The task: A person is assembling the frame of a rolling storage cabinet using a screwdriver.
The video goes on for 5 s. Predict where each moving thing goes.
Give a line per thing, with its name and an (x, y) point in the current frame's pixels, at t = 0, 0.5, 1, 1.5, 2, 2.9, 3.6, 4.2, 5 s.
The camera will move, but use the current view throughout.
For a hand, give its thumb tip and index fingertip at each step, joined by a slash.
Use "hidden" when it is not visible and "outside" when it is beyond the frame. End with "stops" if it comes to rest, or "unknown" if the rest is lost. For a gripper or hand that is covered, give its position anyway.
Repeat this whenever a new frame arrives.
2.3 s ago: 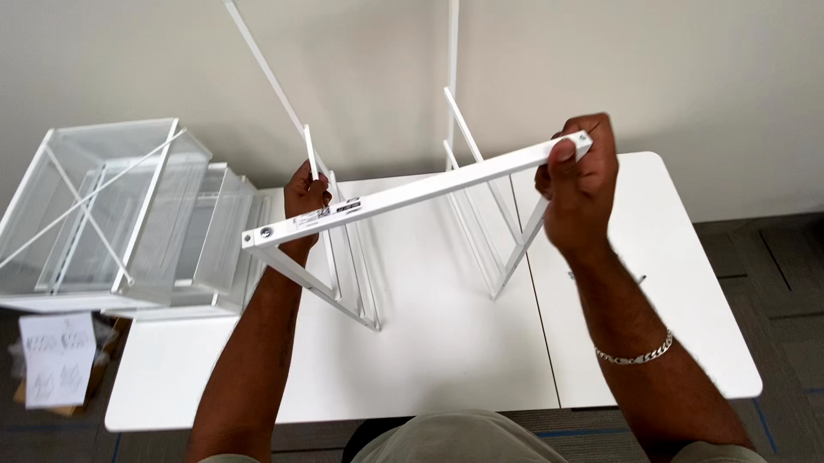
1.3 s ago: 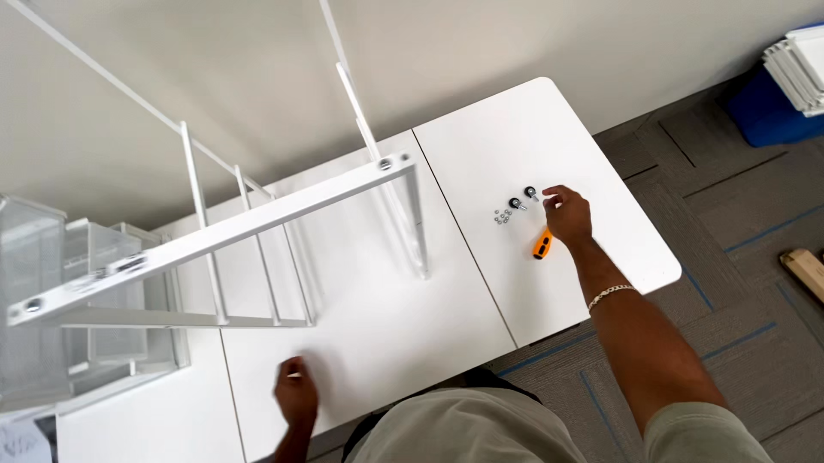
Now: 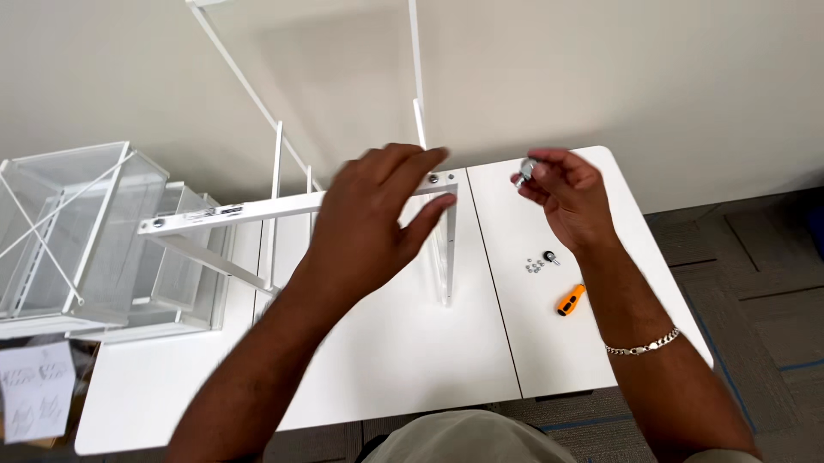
black caster wheel: (527, 170) (449, 154) (442, 156) (441, 164) (444, 169) (445, 174) (445, 167) stops
black caster wheel: (550, 257) (550, 257) (550, 257) (550, 257) (550, 257) (550, 257) (550, 257) (546, 257) (565, 160)
left hand: (450, 197)/(444, 156) (423, 163)/(444, 139) (435, 145)/(445, 134) (439, 165)/(442, 153) (435, 170)/(439, 164) (442, 173)/(437, 163) (411, 135)/(413, 115) (169, 254)/(160, 250) (137, 239)/(124, 209)
right hand: (534, 168)/(531, 156) (442, 169)/(456, 141) (432, 170)/(440, 145) (445, 155)/(444, 144) (440, 150)/(446, 148) (441, 153)/(450, 158) (559, 188)/(547, 200) (545, 261)/(544, 260) (590, 164)/(596, 137)

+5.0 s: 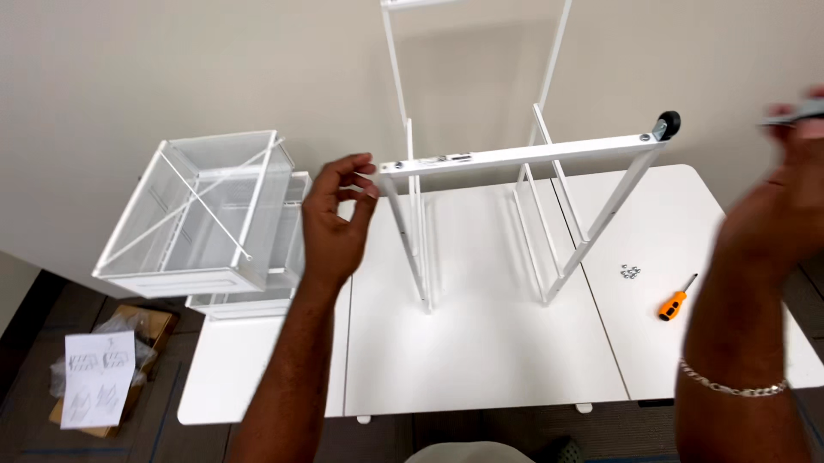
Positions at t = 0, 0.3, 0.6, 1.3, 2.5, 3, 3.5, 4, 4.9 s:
black caster wheel: (798, 116) (386, 151) (371, 149) (376, 153) (375, 164) (381, 164) hidden hidden (371, 169)
left hand: (371, 186)/(366, 159) (355, 158)/(362, 146) (367, 157)/(367, 144) (383, 174)/(372, 148) (359, 175)/(375, 148) (371, 163)/(371, 144) (379, 165)/(377, 151) (377, 169)/(375, 160) (380, 184)/(381, 168)
right hand: (812, 123)/(820, 100) (391, 158)/(388, 131) (381, 158)/(374, 133) (380, 160)/(375, 139) (377, 155)/(372, 150) (380, 157)/(380, 147) (383, 164)/(385, 156) (382, 167)/(383, 159) (701, 70)/(690, 76)

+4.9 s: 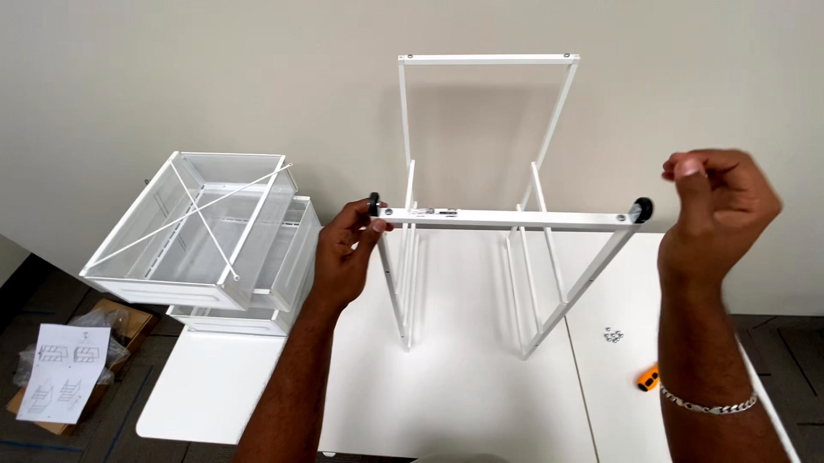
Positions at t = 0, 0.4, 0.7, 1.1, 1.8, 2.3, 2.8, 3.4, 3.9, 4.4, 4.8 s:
white metal cabinet frame: (483, 219) (497, 219) (481, 220) (487, 214) (554, 222) (453, 262) (438, 215) (454, 201) (467, 214) (466, 246) (482, 269)
black caster wheel: (373, 205) (417, 247) stops
left hand: (380, 221)/(383, 205) (398, 302)/(380, 287) (413, 326)/(407, 319) (412, 328)/(412, 330) (372, 240)/(358, 232) (472, 140)/(441, 132) (481, 61)/(444, 45) (459, 40)/(425, 24) (450, 52)/(447, 41) (406, 92)/(406, 93) (359, 95)/(366, 102)
right hand: (688, 160)/(678, 164) (646, 214)/(618, 211) (632, 219)/(600, 217) (629, 203)/(616, 226) (808, 299)/(769, 320) (590, 353)/(569, 357) (574, 343)/(526, 334) (408, 406)/(445, 327) (426, 332)/(421, 328) (514, 379)/(518, 356) (597, 278)/(609, 239)

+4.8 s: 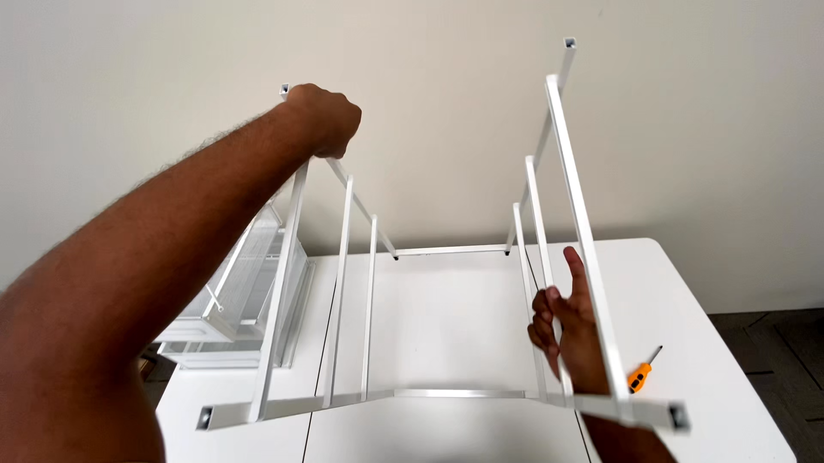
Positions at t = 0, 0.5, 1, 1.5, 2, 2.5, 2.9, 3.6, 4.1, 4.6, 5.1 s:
white metal cabinet frame: (444, 289) (442, 276) (450, 269) (449, 257) (451, 266) (459, 260) (466, 263) (466, 263) (480, 257) (451, 251) (462, 270)
left hand: (316, 136)/(324, 142) (357, 149)/(357, 146) (380, 144)/(381, 146) (388, 99)/(384, 104) (337, 284)/(347, 287) (280, 365)/(297, 397) (239, 391)/(244, 365) (350, 298)/(357, 290) (395, 267)/(408, 264) (360, 250)/(373, 255) (392, 319)/(402, 337)
right hand: (550, 289)/(561, 251) (531, 271)/(528, 244) (534, 256)/(530, 235) (528, 244)/(523, 226) (526, 241)/(520, 227) (556, 311)/(547, 306) (565, 351)/(555, 351) (585, 266)/(599, 265) (344, 166)/(368, 179) (426, 187)/(431, 196) (638, 310)/(616, 346)

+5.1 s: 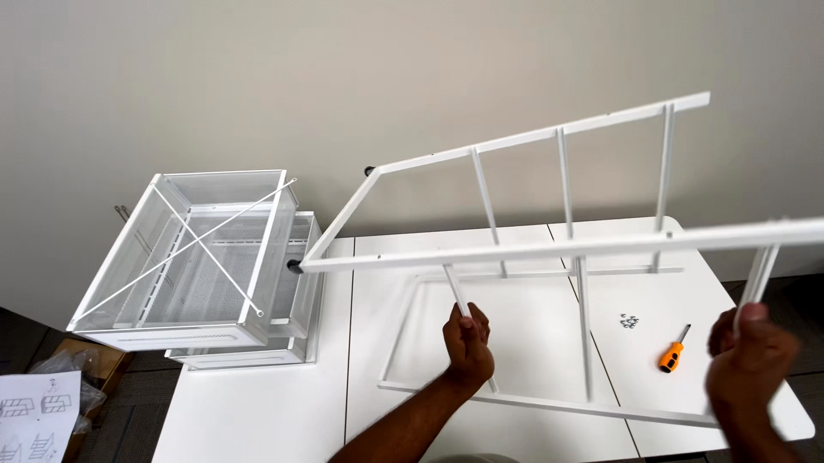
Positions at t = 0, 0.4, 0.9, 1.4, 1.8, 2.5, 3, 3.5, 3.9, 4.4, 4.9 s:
white metal cabinet frame: (528, 257) (494, 254) (486, 263) (482, 278) (480, 285) (475, 277) stops
white X-shaped cross brace: (197, 239) (197, 239) (197, 239) (197, 239) (197, 239) (197, 239) (198, 229) (300, 210) (472, 244) (483, 239) (486, 241)
left hand: (465, 314)/(471, 331) (458, 323)/(466, 329) (453, 322)/(456, 331) (463, 339)/(465, 345) (466, 351)/(467, 354) (148, 276)/(138, 263) (165, 250)/(170, 253) (262, 253)/(270, 244) (450, 275)/(448, 269) (465, 265)/(463, 264) (465, 264)/(461, 261)
right hand: (750, 303)/(720, 339) (651, 311)/(652, 331) (629, 291)/(623, 319) (611, 311)/(606, 338) (608, 325)/(593, 343) (539, 364)/(567, 354) (512, 393)/(519, 384) (512, 363)/(522, 347) (542, 288)/(541, 268) (547, 282)/(541, 277) (548, 276)/(541, 273)

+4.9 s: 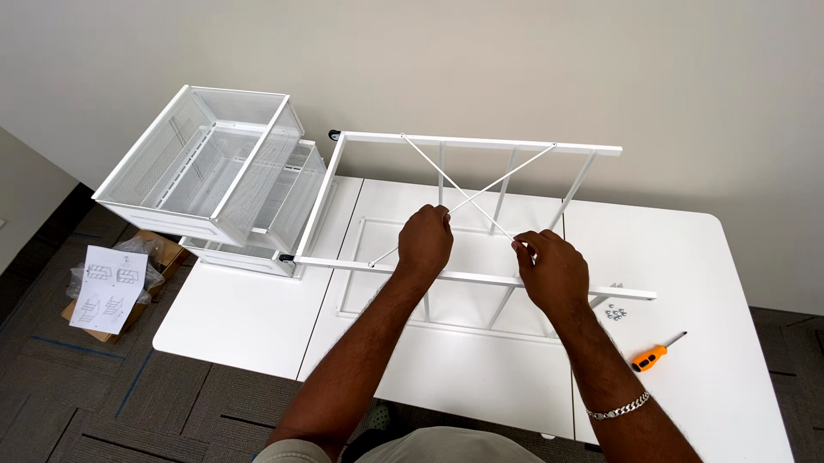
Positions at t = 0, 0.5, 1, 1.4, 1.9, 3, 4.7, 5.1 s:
orange-handled screwdriver: (654, 354) (654, 354) (654, 354) (654, 354) (654, 354) (654, 354) hidden (585, 287)
small silver screw: hidden hidden hidden hidden (633, 335) (588, 347) hidden hidden
left hand: (442, 218)/(443, 216) (441, 220)/(442, 216) (451, 224)/(439, 215) (452, 222)/(433, 206) (366, 245)/(359, 233) (593, 356)/(600, 337) (359, 282)/(359, 280) (362, 282)/(360, 278)
right hand: (522, 247)/(518, 243) (521, 247)/(517, 243) (561, 237)/(567, 227) (820, 265)/(803, 264) (634, 334)/(631, 331) (595, 347)/(589, 349) (738, 308)/(730, 306) (555, 285)/(579, 282)

